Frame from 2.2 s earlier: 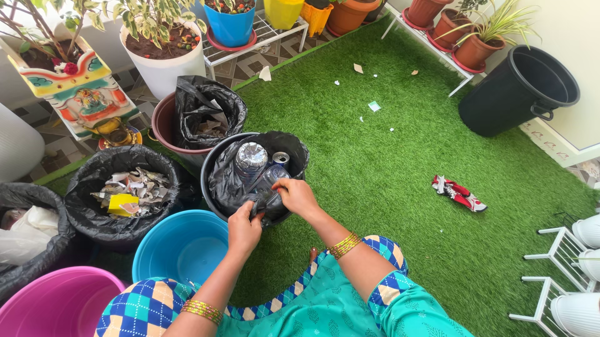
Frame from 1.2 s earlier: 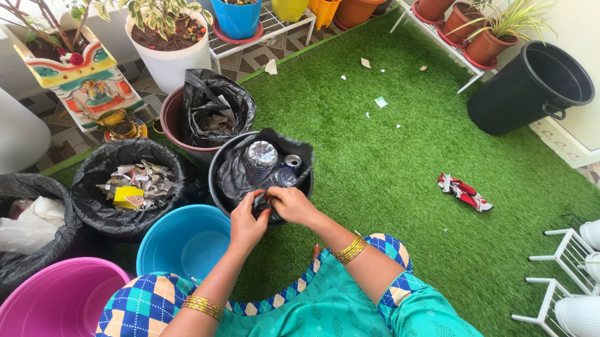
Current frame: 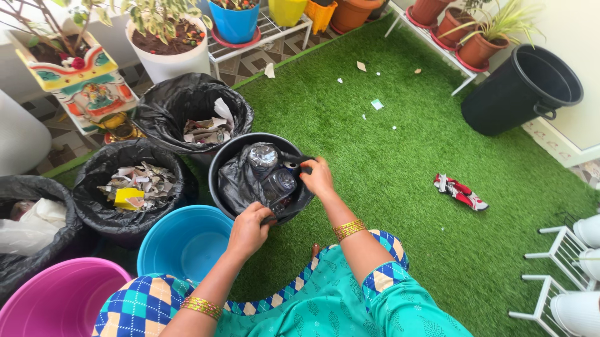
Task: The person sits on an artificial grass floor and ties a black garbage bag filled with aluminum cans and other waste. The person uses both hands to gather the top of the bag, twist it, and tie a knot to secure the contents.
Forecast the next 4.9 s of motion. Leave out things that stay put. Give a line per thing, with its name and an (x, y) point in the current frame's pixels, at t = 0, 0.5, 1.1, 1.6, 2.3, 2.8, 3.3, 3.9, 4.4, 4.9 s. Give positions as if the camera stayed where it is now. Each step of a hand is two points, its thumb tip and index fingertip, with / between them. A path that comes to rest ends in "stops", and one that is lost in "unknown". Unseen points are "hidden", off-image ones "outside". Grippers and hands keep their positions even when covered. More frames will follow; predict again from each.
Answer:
black garbage bag: (260, 183) (257, 176) (261, 177) (258, 179) (265, 175) (262, 178) (262, 182) (259, 190) (270, 189) (273, 188)
clear plastic bottle: (262, 160) (262, 160) (262, 160) (262, 160) (256, 161) (251, 162) (242, 164) (244, 163) (278, 150) (261, 143)
left hand: (270, 224)/(270, 217) (258, 202)/(253, 206) (252, 197)/(245, 196) (261, 206)/(244, 195) (238, 199)/(236, 198) (250, 206)/(229, 200) (239, 200)/(234, 199) (227, 197)/(227, 200) (223, 192)/(221, 194) (248, 200)/(245, 199)
right hand: (302, 174)/(302, 163) (299, 161)/(295, 151) (308, 158)/(304, 147) (276, 171)/(287, 154) (266, 161)/(269, 155) (257, 171)/(261, 144) (254, 172)/(262, 144) (267, 160)/(282, 125) (310, 145)/(329, 119) (332, 135)/(337, 119)

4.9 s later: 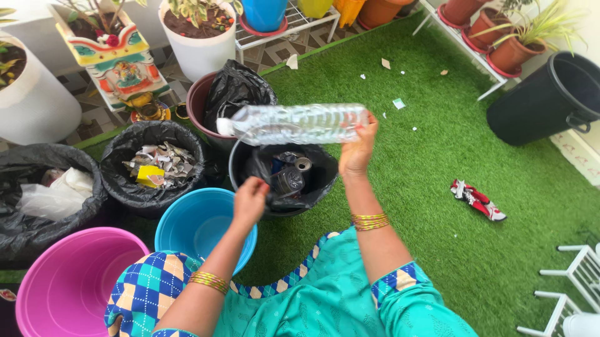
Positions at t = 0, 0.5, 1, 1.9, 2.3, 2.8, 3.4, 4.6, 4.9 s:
black garbage bag: (292, 175) (298, 166) (288, 163) (292, 175) (295, 181) (296, 181) (288, 172) (291, 168) (293, 165)
clear plastic bottle: (294, 124) (171, 157) (144, 154) (209, 135) (313, 156) (295, 164) hidden (301, 149) (301, 149)
left hand: (267, 184)/(263, 183) (264, 212)/(264, 212) (261, 208)/(259, 208) (254, 180)/(252, 181) (244, 174)/(244, 174) (247, 173)/(246, 174) (265, 181)/(263, 179) (266, 177)/(256, 165) (282, 195)/(265, 162)
right hand: (358, 127)/(364, 111) (195, 162)/(206, 136) (166, 161)/(159, 134) (270, 130)/(279, 104) (367, 128)/(370, 105) (320, 166)/(329, 134) (279, 184)/(270, 169) (312, 205)/(305, 180) (315, 199)/(309, 196)

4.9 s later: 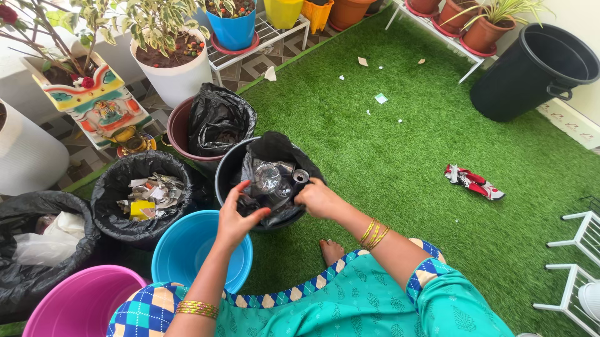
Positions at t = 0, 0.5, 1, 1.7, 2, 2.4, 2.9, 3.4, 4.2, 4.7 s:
black garbage bag: (277, 180) (263, 171) (262, 171) (256, 175) (258, 178) (254, 177) (254, 174) stops
left hand: (268, 212)/(247, 181) (274, 210)/(273, 196) (263, 202)/(261, 198) (255, 199)/(254, 197) (255, 199)/(255, 198) (257, 199)/(258, 193) (282, 215)/(268, 187) (270, 206)/(263, 192) (263, 199)/(261, 195) (262, 208)/(264, 184)
right hand: (305, 210)/(298, 207) (285, 205)/(275, 202) (276, 193)/(277, 187) (269, 180)/(271, 157) (281, 177)/(272, 172) (283, 189)/(274, 189) (272, 189)/(265, 183) (267, 195)/(262, 190) (270, 213)/(263, 195) (279, 197)/(279, 189)

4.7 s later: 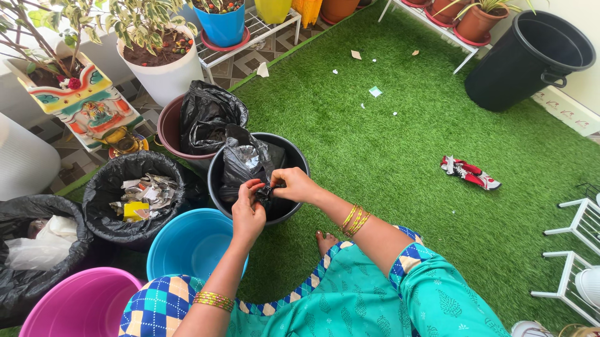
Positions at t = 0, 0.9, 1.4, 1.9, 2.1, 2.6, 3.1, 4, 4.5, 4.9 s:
black garbage bag: (250, 170) (249, 164) (254, 160) (254, 161) (253, 162) (255, 161) (261, 155) (258, 158) (252, 163) (253, 168)
left hand: (257, 205)/(257, 181) (268, 191)/(264, 184) (264, 190)/(264, 184) (253, 185)/(254, 178) (267, 197)/(258, 186) (262, 194)/(256, 190) (258, 198)/(252, 171) (267, 205)/(249, 167) (259, 198)/(247, 171) (281, 205)/(261, 177)
right hand: (273, 194)/(273, 186) (269, 185)/(270, 181) (270, 203)/(259, 185) (272, 188)/(273, 183) (276, 186)/(276, 180) (271, 193)/(266, 183) (264, 195)/(266, 181) (274, 190)/(256, 179) (276, 187)/(268, 185) (275, 188)/(269, 186)

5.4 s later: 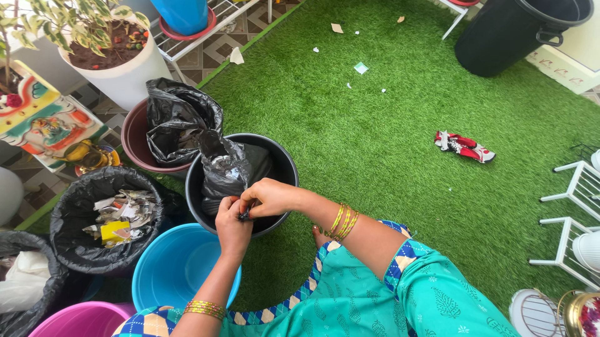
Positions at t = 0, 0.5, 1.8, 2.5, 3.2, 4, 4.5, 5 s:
right hand: (250, 217)/(245, 214) (256, 199)/(241, 182) (257, 192)/(251, 182) (254, 198)/(240, 190) (253, 201)/(252, 197) (262, 194)/(250, 183) (254, 194)/(252, 189) (254, 179)/(248, 172)

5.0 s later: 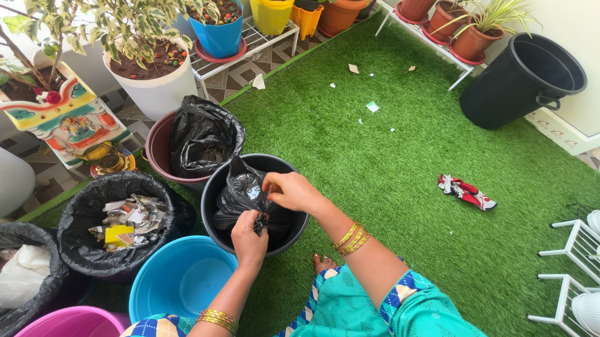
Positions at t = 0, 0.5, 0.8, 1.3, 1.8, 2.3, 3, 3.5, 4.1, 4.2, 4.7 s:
black garbage bag: (244, 196) (247, 197) (246, 198) (246, 200) (249, 199) (250, 200) (250, 199) (252, 199) (255, 199) (257, 197) (250, 198)
left hand: (264, 225)/(261, 217) (264, 224)/(261, 215) (267, 221)/(260, 206) (267, 218)/(262, 208) (269, 216)/(264, 212) (271, 217)/(262, 210) (289, 221)/(266, 204) (295, 226)/(263, 208) (279, 225)/(275, 212) (258, 220)/(256, 209) (263, 226)/(260, 212)
right hand: (271, 200)/(265, 192) (273, 205)/(269, 203) (267, 210)/(266, 205) (268, 212)/(269, 207) (274, 224)/(267, 203) (265, 220)/(262, 210) (274, 221)/(261, 204) (267, 225)/(259, 212) (269, 222)/(265, 213) (267, 223)/(265, 212) (264, 219)/(262, 209)

